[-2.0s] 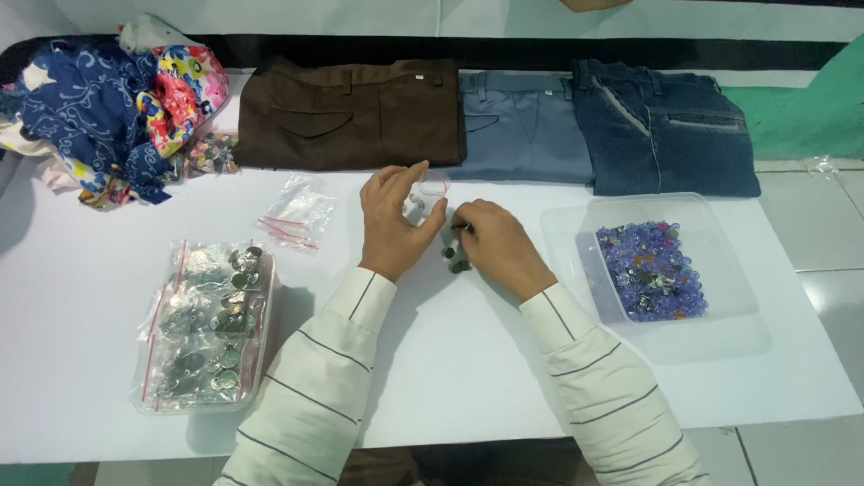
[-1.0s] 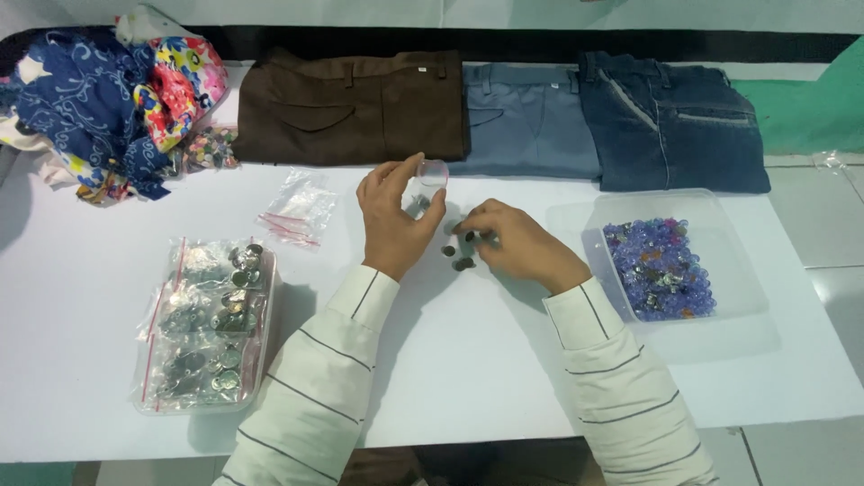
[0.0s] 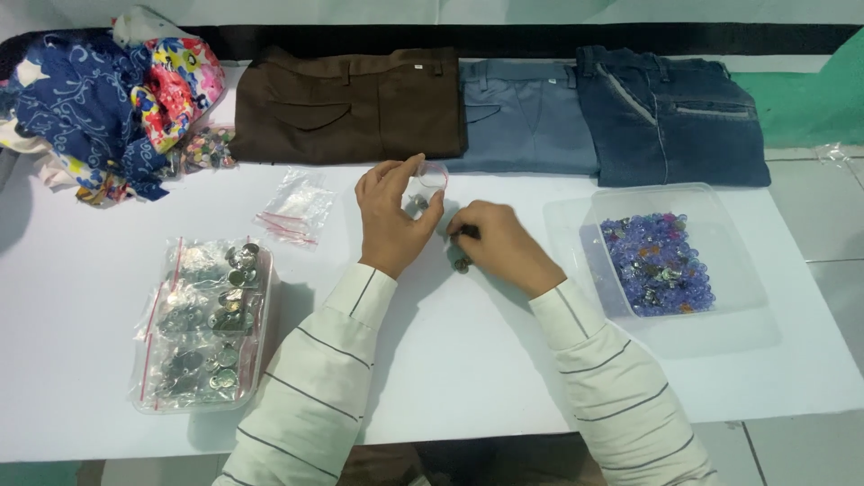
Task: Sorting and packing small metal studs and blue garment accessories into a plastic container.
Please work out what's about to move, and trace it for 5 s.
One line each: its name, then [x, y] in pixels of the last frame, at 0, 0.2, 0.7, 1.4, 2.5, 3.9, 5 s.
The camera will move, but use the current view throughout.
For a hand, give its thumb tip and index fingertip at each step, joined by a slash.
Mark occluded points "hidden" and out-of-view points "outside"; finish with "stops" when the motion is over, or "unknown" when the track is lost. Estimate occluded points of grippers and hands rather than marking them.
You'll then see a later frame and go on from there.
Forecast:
small clear zip bag of metal studs: [424, 192] [434, 195] [431, 194] [439, 197] [473, 236] [429, 271] [309, 239]
round dark metal stud: [451, 234] [480, 185] [476, 174] hidden hidden hidden hidden
pair of dark metal studs: [462, 265] [462, 265] [462, 265] [472, 215] hidden hidden hidden
left hand: [441, 193]/[425, 156] [448, 200]/[437, 161] [444, 196]/[426, 160] [455, 201]/[442, 164] [466, 220]/[468, 210] [410, 312]/[400, 273] [296, 277]/[266, 242]
right hand: [461, 239]/[448, 230] [480, 191]/[479, 178] [476, 179]/[472, 175] [475, 221]/[467, 209] [480, 225]/[473, 200] [464, 276]/[463, 268] [321, 260]/[325, 236]

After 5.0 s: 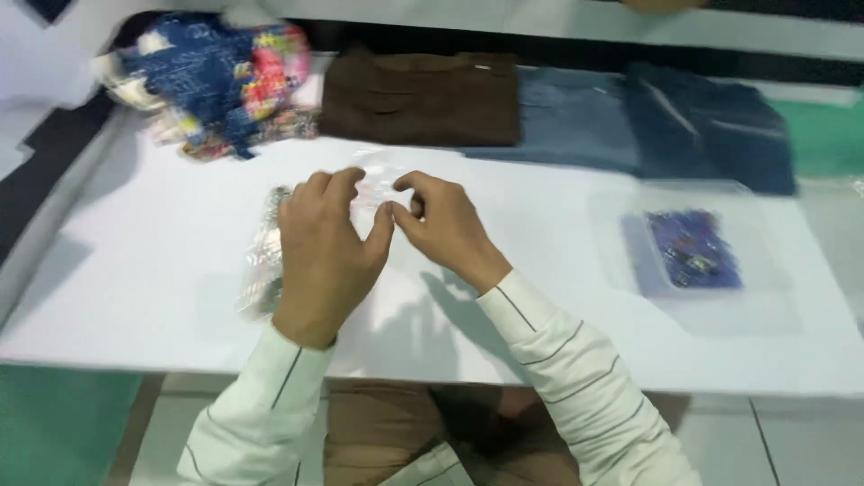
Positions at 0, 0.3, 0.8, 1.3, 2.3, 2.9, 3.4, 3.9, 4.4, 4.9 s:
small clear zip bag of metal studs: [374, 198] [265, 208] stops
round bronze metal stud: hidden hidden hidden hidden [689, 199] [671, 199] [667, 198] [685, 199] [672, 197] [647, 181]
round dark metal stud: hidden hidden hidden hidden hidden hidden hidden hidden [685, 216] [653, 188]
left hand: [384, 209]/[361, 178] [510, 232]/[504, 204] [669, 233]/[678, 215] [641, 201]/[663, 198] [689, 201]/[688, 195] [661, 204]/[668, 198] [657, 203]/[664, 198] [676, 202]/[682, 195] [660, 201]/[669, 200] [641, 181]/[649, 177]
right hand: [394, 207]/[397, 189] [517, 210]/[517, 196] [700, 248]/[689, 234] [700, 233]/[692, 226] [692, 210]/[689, 193] [678, 229]/[661, 222] [685, 223]/[667, 218] [704, 216]/[698, 198] [691, 220]/[685, 214] [655, 198]/[652, 181]

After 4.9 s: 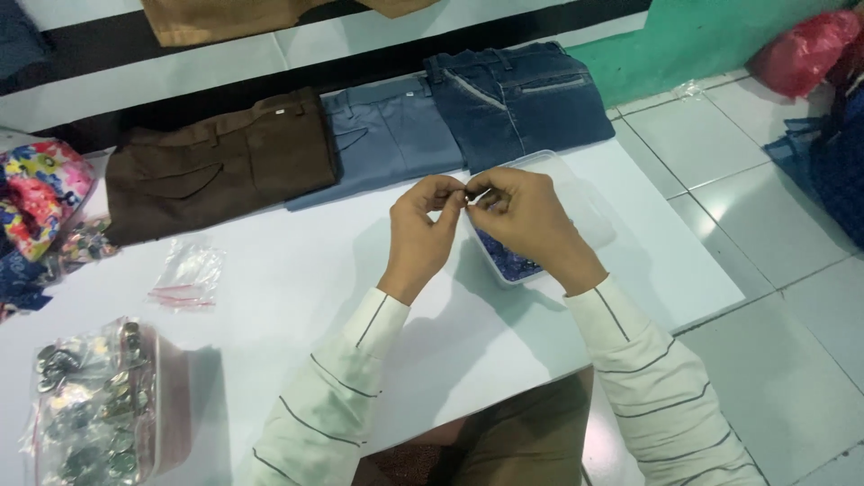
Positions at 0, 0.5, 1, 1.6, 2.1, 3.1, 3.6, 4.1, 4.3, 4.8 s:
round bronze metal stud: [462, 193] [366, 227] [344, 259] stops
round dark metal stud: [471, 197] [386, 227] [360, 255] stops
left hand: [458, 194]/[464, 188] [365, 227]/[368, 221] [337, 265]/[342, 257] [394, 235]/[400, 222] [507, 226]/[507, 222] [486, 218]/[496, 220] [478, 219]/[492, 218] [481, 231]/[491, 227] [487, 224]/[496, 224] [488, 220]/[494, 222]
right hand: [474, 208]/[466, 192] [392, 232]/[382, 223] [361, 256]/[354, 250] [404, 236]/[398, 228] [549, 243]/[538, 230] [543, 215]/[529, 206] [538, 211]/[525, 201] [563, 203]/[559, 212] [544, 223]/[540, 224] [527, 243]/[515, 230]

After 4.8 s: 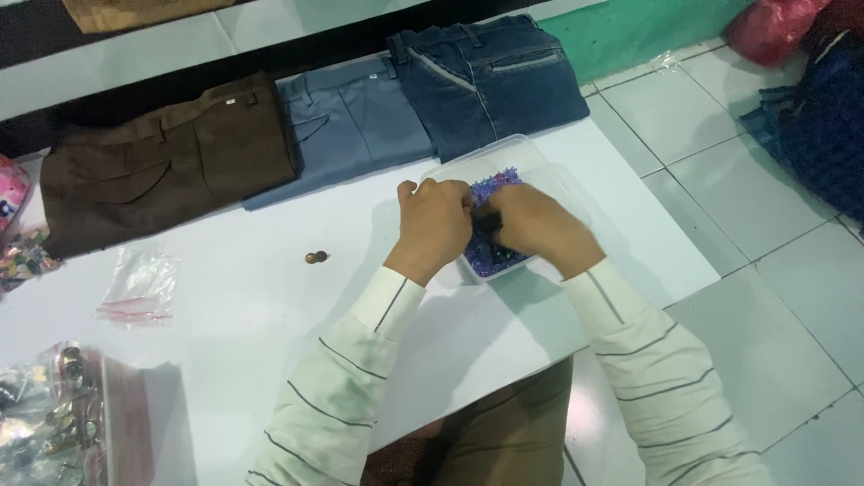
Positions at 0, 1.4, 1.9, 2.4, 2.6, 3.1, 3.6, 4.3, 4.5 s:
round dark metal stud: hidden hidden hidden [469, 189] [446, 191] [317, 253] [306, 275] stops
round silver metal stud: hidden hidden hidden [480, 189] [455, 192] [339, 247] [315, 270] [321, 264] [323, 263]
left hand: [457, 211]/[464, 213] [465, 212]/[474, 210] [464, 209]/[473, 209] [459, 200]/[467, 193] [437, 200]/[447, 190] [307, 260]/[314, 251] [295, 285]/[299, 278] [334, 257]/[335, 247] [400, 232]/[405, 218]
right hand: [498, 234]/[486, 220] [514, 209]/[500, 206] [511, 221]/[499, 211] [486, 196]/[476, 188] [457, 196]/[448, 189] [348, 250]/[337, 240] [319, 269]/[311, 263] [345, 256]/[334, 245] [418, 214]/[408, 208]

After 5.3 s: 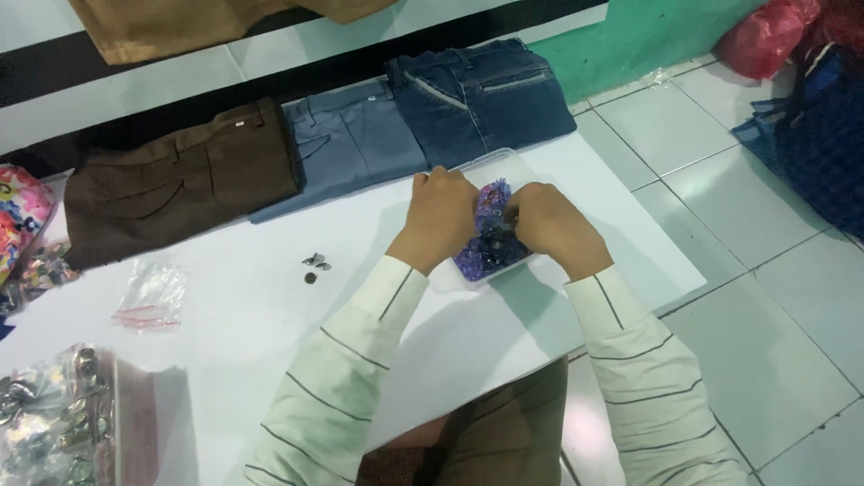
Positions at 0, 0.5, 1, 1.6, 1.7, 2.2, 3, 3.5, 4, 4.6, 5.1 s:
round dark metal stud: hidden hidden hidden hidden hidden hidden hidden hidden hidden [451, 191] [433, 194]
left hand: [461, 224]/[464, 213] [454, 214]/[469, 210] [446, 199]/[465, 193] [440, 200]/[459, 193] [437, 196]/[456, 190] [444, 203]/[451, 201] [476, 209]/[483, 207] [458, 216]/[464, 209] [454, 202]/[469, 197] [443, 192]/[450, 184] [425, 199]/[433, 194]
right hand: [523, 227]/[515, 215] [503, 206]/[493, 203] [494, 213]/[486, 208] [500, 213]/[486, 205] [462, 223]/[458, 208] [514, 210]/[501, 196] [496, 208]/[485, 190] [514, 229]/[509, 233] [496, 204]/[481, 183] [468, 196]/[456, 189] [461, 211]/[462, 216]

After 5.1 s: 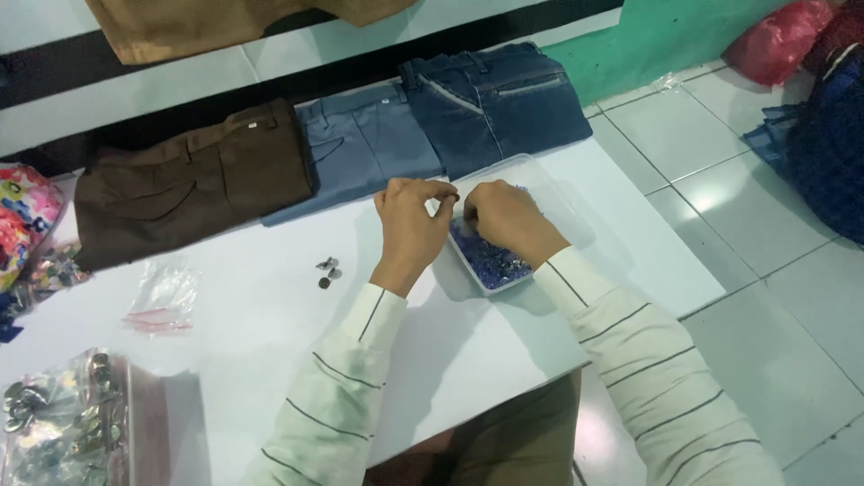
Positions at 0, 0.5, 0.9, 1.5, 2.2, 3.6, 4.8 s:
round dark metal stud: [455, 196] [460, 200] [461, 203] [462, 201] [463, 201] [437, 215] [321, 283]
round silver metal stud: hidden hidden hidden hidden hidden [460, 215] [330, 280]
left hand: [447, 201]/[456, 196] [450, 206]/[457, 200] [452, 207]/[460, 200] [453, 207]/[461, 200] [453, 208]/[460, 198] [430, 217]/[436, 208] [318, 292]/[322, 283]
right hand: [481, 214]/[482, 218] [506, 202]/[499, 205] [487, 208]/[480, 217] [495, 216]/[482, 212] [476, 216]/[476, 219] [465, 220]/[459, 208] [336, 279]/[325, 274]

